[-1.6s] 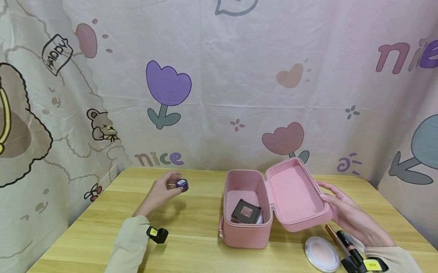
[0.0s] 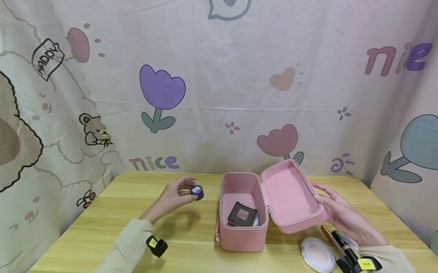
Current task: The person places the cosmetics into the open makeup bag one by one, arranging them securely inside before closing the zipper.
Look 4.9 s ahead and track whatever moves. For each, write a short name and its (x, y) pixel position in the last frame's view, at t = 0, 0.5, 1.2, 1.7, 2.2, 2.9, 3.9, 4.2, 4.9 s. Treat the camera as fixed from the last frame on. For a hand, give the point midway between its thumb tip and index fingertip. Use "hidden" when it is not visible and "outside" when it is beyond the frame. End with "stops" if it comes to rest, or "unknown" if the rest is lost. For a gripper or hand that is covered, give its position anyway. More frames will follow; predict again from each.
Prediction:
small purple cosmetic bottle: (196, 192) (204, 198) (216, 197) (221, 195) (232, 199) (244, 200) (249, 212) stops
left hand: (191, 191) (199, 197) (211, 197) (218, 196) (229, 200) (242, 201) (245, 194) (240, 191) (214, 194)

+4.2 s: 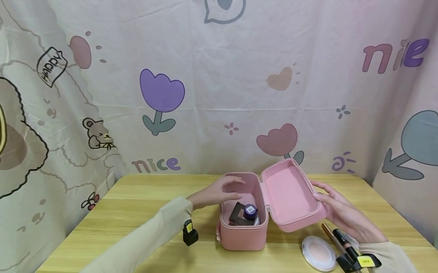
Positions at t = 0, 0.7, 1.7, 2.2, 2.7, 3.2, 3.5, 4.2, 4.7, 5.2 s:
slim beige tube with gold cap: (334, 241) (334, 241) (334, 241) (334, 241) (334, 241) (331, 242) (331, 241) (333, 235) (336, 238) (339, 227)
left hand: (240, 191) (215, 194) (217, 204) stops
right hand: (312, 191) (311, 191) (315, 186) (333, 193) (328, 221) (331, 233) (329, 233) (324, 226) (325, 226) (333, 211)

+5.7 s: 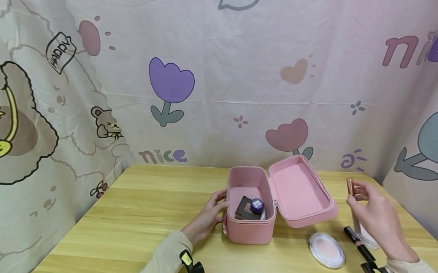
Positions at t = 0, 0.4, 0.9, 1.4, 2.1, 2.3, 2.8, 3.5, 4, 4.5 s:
slim beige tube with gold cap: (354, 206) (351, 201) (351, 195) (348, 186) (335, 177) (325, 177) (300, 177) (278, 185) (261, 184) (250, 184)
right hand: (351, 193) (351, 188) (352, 180) (353, 175) (337, 169) (327, 167) (301, 169) (277, 177) (260, 177) (248, 179)

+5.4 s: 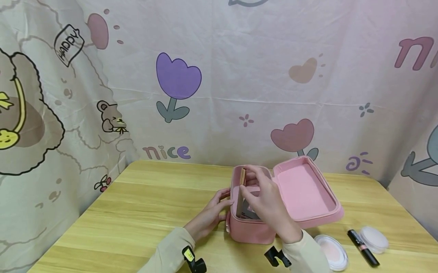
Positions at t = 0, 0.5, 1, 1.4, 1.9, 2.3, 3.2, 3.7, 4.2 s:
slim beige tube with gold cap: (241, 193) (238, 198) (237, 199) stops
right hand: (238, 179) (233, 187) (231, 196) (231, 195) (236, 186) (239, 183) (284, 169) (321, 169) (334, 178)

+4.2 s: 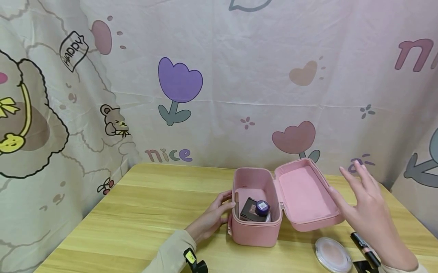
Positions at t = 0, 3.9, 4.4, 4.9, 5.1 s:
black makeup stick with pink band: (366, 250) hidden (351, 196) (354, 196) (355, 197)

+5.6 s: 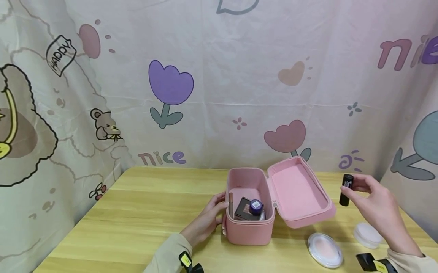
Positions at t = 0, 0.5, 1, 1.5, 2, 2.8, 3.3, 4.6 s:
black makeup stick with pink band: (346, 190) (343, 188) (341, 185) (322, 182) (309, 185) (294, 191) (268, 194) (236, 212)
right hand: (346, 185) (345, 182) (340, 180) (320, 178) (306, 182) (288, 188) (262, 192) (232, 215)

